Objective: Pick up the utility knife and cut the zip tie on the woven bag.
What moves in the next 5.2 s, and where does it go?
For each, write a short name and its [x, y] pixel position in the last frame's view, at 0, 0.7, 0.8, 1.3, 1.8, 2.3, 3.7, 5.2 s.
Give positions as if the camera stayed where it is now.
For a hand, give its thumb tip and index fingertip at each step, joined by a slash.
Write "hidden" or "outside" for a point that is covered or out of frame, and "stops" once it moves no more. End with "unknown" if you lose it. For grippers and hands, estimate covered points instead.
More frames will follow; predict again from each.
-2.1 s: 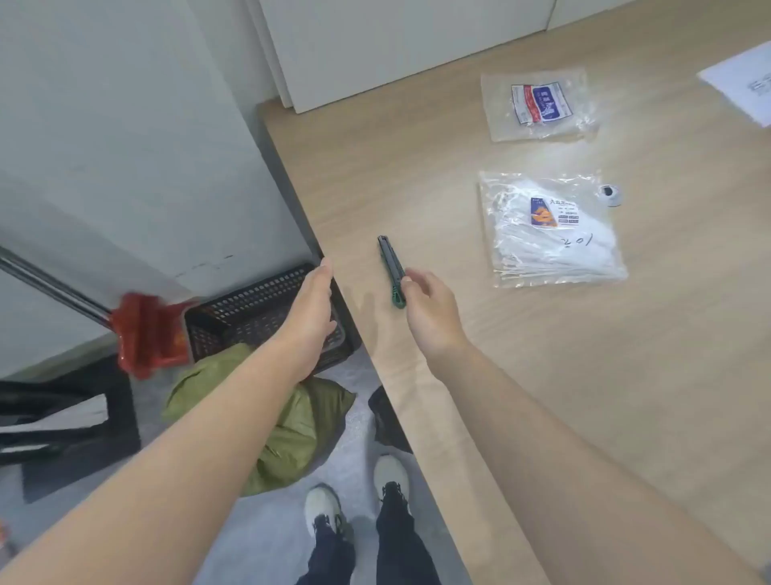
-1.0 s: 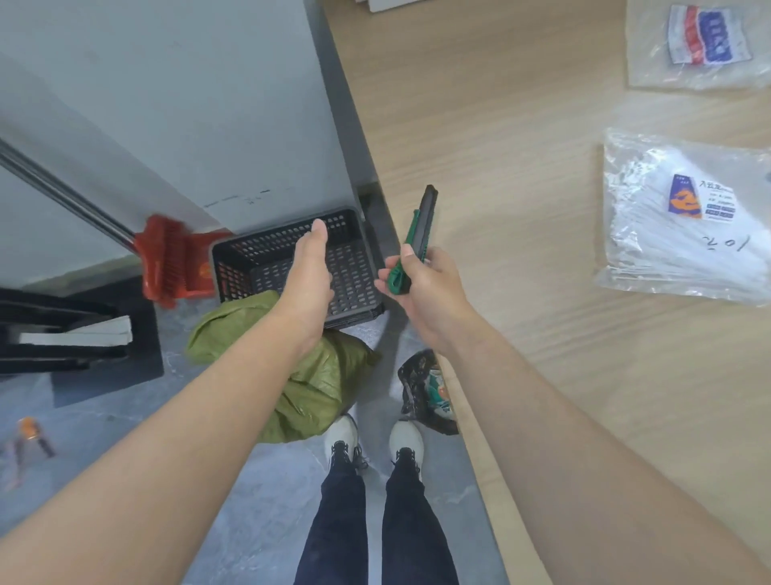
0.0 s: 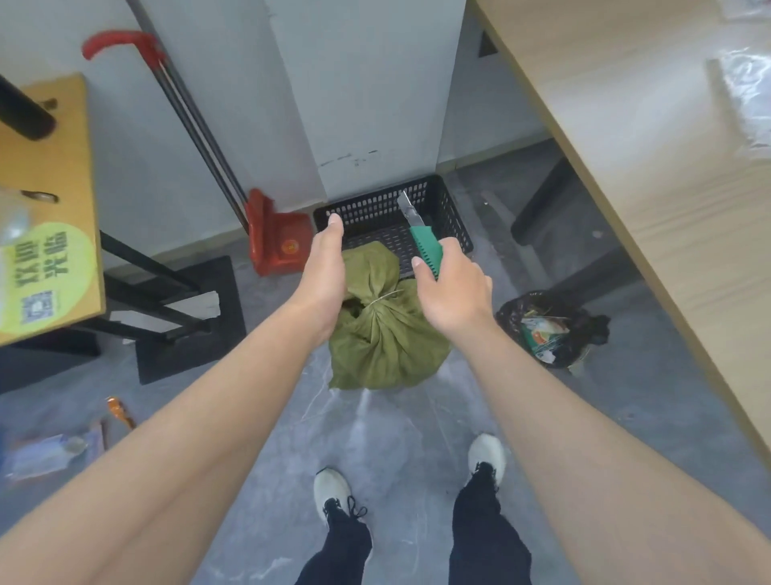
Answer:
green utility knife: [422, 235] [410, 308] [407, 310] [407, 328] [422, 326] [409, 329] [405, 327] [414, 312]
green woven bag: [381, 328] [381, 328] [381, 328] [391, 329] [394, 332] [390, 332] [389, 339] [398, 344]
left hand: [335, 216]/[332, 231] [368, 316]/[374, 313] [367, 316]/[372, 312] [380, 318]/[384, 307] [381, 315]/[382, 313] [378, 308]/[378, 309] [383, 312]/[382, 312] [397, 318]/[388, 331]
right hand: [420, 254]/[432, 257] [405, 317]/[413, 313] [403, 316]/[410, 312] [405, 332]/[408, 316] [418, 330]/[422, 317] [406, 334]/[409, 324] [402, 333]/[408, 323] [413, 313]/[422, 314]

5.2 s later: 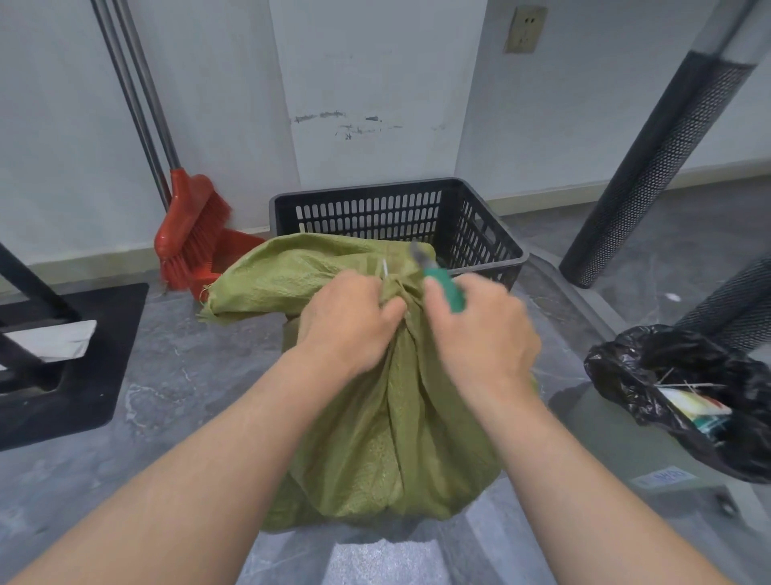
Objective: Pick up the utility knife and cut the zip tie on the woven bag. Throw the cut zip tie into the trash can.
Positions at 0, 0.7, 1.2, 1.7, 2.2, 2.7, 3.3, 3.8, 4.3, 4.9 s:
green utility knife: [438, 277] [469, 266] [460, 262] [493, 244] [443, 272] [496, 240] [492, 237] [651, 273] [686, 433] [643, 523]
white zip tie: [384, 269] [394, 275] [376, 279] [346, 314] [369, 305] [302, 319] [365, 183] [565, 261] [586, 421] [572, 516]
green woven bag: [392, 396] [398, 393] [389, 399] [383, 394] [382, 399] [379, 377] [378, 384] [389, 377] stops
left hand: [396, 296]/[374, 323] [419, 284]/[421, 260] [367, 263]/[377, 253] [332, 301]/[341, 311] [374, 312]/[370, 307] [274, 323]/[269, 335] [331, 221]/[314, 216] [527, 293]/[517, 297] [564, 437]/[566, 446] [547, 501]/[546, 510]
right hand: [437, 268]/[455, 292] [436, 272]/[436, 291] [411, 277]/[435, 270] [450, 270]/[464, 257] [378, 305]/[436, 289] [437, 276]/[471, 267] [456, 254]/[457, 254] [601, 280]/[608, 268] [642, 419]/[636, 414] [621, 515]/[618, 505]

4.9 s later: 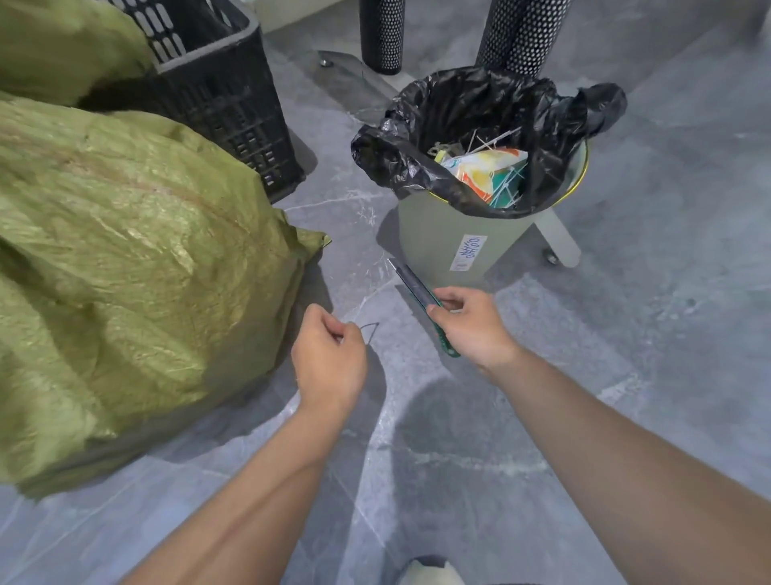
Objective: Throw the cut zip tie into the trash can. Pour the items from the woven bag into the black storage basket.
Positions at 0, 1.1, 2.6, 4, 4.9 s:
green utility knife: [425, 305] [412, 322] stops
green woven bag: [127, 271] [127, 271] [127, 271] outside outside
left hand: [343, 325]/[337, 335] [356, 305]/[346, 311] outside unknown
right hand: [429, 306]/[424, 297] [405, 290]/[380, 265] [188, 186]/[191, 161] unknown

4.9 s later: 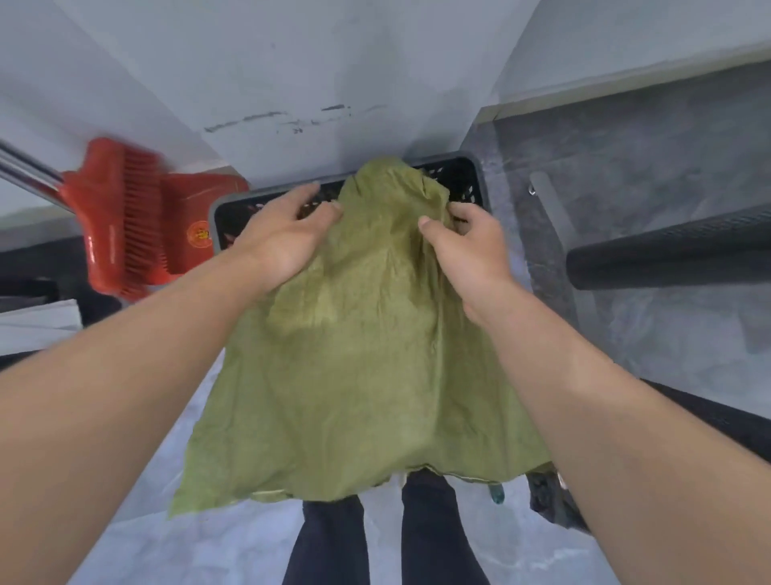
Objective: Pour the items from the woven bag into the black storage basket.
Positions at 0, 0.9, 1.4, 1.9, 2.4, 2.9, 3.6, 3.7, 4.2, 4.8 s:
green woven bag: [367, 350] [364, 257] [354, 254] [347, 268] [351, 278] [316, 423] hidden hidden hidden hidden
left hand: [341, 201]/[323, 185] [287, 276]/[279, 256] [225, 227]/[219, 224] [252, 267]/[241, 246] [247, 263]/[241, 242] unknown
right hand: [420, 214]/[438, 201] [432, 261]/[450, 226] [439, 198]/[467, 170] [436, 225]/[429, 201] [452, 251]/[445, 212] unknown

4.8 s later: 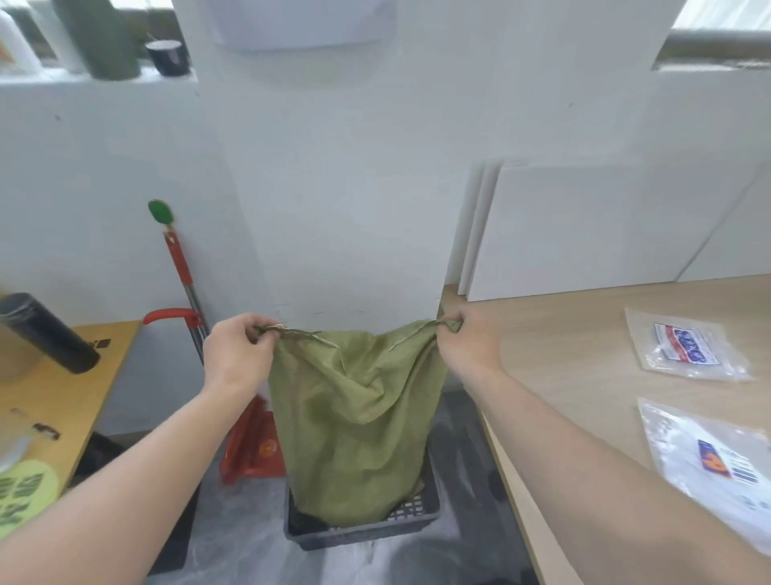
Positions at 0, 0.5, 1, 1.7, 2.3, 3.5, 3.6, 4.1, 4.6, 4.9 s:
green woven bag: [358, 420] [357, 419] [353, 395] [279, 520] outside outside outside outside outside outside
left hand: [270, 326]/[275, 324] [249, 288]/[257, 284] [161, 247]/[149, 261] [246, 244]/[257, 283] [274, 424]/[383, 334] unknown
right hand: [453, 320]/[449, 316] [483, 280]/[478, 275] [540, 204]/[546, 227] [327, 258]/[341, 245] [433, 449]/[429, 290] unknown

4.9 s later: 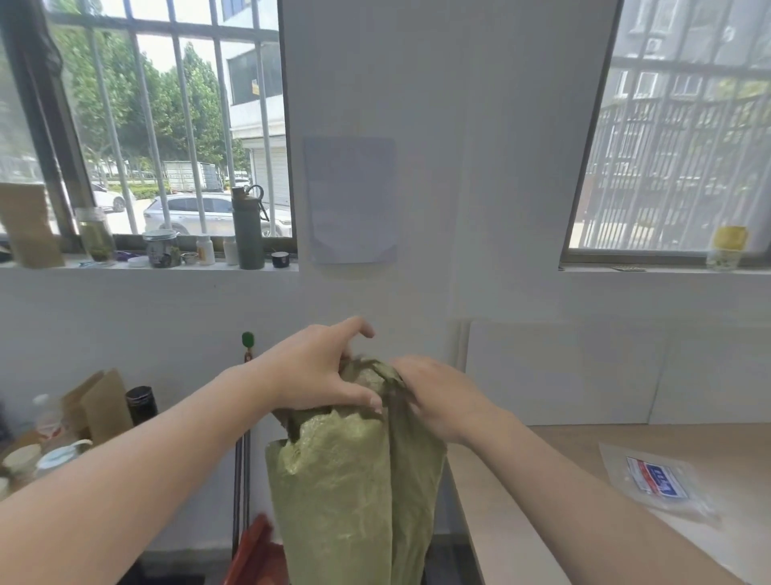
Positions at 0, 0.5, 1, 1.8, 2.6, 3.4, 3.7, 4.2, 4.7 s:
green woven bag: [353, 479] [399, 483] [392, 473] [381, 505] [363, 507] [366, 555] [369, 551] [399, 563] [342, 560]
left hand: [383, 401]/[375, 345] [374, 433]/[358, 401] [352, 390]/[359, 399] [344, 439]/[355, 409] [370, 404]/[354, 400] [360, 438]/[353, 433] [356, 425]/[351, 427] [355, 457]/[358, 410] [348, 435]/[340, 433]
right hand: [399, 388]/[387, 381] [387, 372]/[411, 388] [389, 393]/[396, 366] [398, 440]/[413, 432] [389, 431]/[403, 381] [387, 463]/[397, 421] [403, 446]/[407, 398] [410, 430]/[407, 427] [374, 458]/[385, 408]

